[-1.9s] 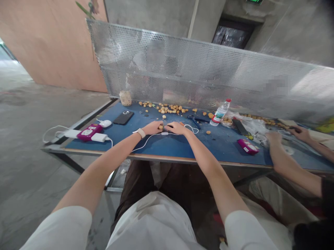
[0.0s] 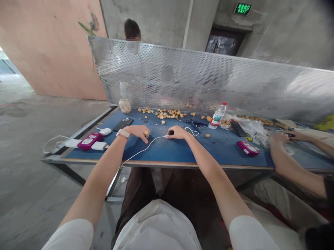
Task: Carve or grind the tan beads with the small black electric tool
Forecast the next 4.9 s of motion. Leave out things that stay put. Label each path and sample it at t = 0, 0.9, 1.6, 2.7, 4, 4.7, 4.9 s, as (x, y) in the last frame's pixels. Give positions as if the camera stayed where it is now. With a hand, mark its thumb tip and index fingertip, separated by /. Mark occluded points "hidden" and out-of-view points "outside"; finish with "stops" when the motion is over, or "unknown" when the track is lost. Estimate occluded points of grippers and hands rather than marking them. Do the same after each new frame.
tan bead: (147, 133) (149, 128) (155, 127) (154, 126) (156, 128) stops
left hand: (148, 143)/(145, 138) (152, 135)/(152, 134) (164, 129)/(158, 128) (163, 129)/(158, 129) (160, 132)/(156, 129) (164, 133)/(157, 131) (164, 134)/(158, 132)
right hand: (165, 137)/(169, 137) (163, 135)/(165, 132) (160, 131)/(161, 130) (162, 130)/(160, 129) (163, 134)/(163, 131) stops

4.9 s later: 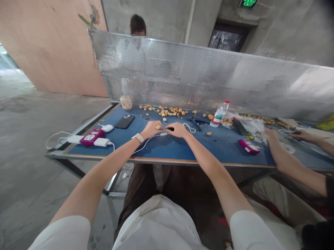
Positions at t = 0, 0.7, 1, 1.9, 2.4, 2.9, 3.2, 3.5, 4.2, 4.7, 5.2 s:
tan bead: (158, 127) (160, 131) (160, 131) (152, 120) (148, 118) (148, 115) (148, 114) (155, 118) (152, 117) (154, 119) (158, 123)
small black electric tool: (171, 129) (174, 125) (174, 125) (178, 123) (185, 117) (190, 116) (193, 115) (181, 119) (167, 130) (168, 131) (171, 127)
left hand: (166, 131)/(159, 129) (164, 135)/(161, 133) (165, 134)/(161, 134) (158, 121)/(154, 119) (154, 118)/(149, 117) (149, 111)/(147, 111) (152, 114)/(150, 112) (154, 120)/(155, 117) (153, 121)/(152, 117) (156, 121)/(155, 118) (159, 126)/(160, 122)
right hand: (165, 130)/(163, 130) (168, 125)/(168, 126) (168, 125)/(168, 126) (171, 121)/(172, 124) (179, 113)/(178, 116) unknown

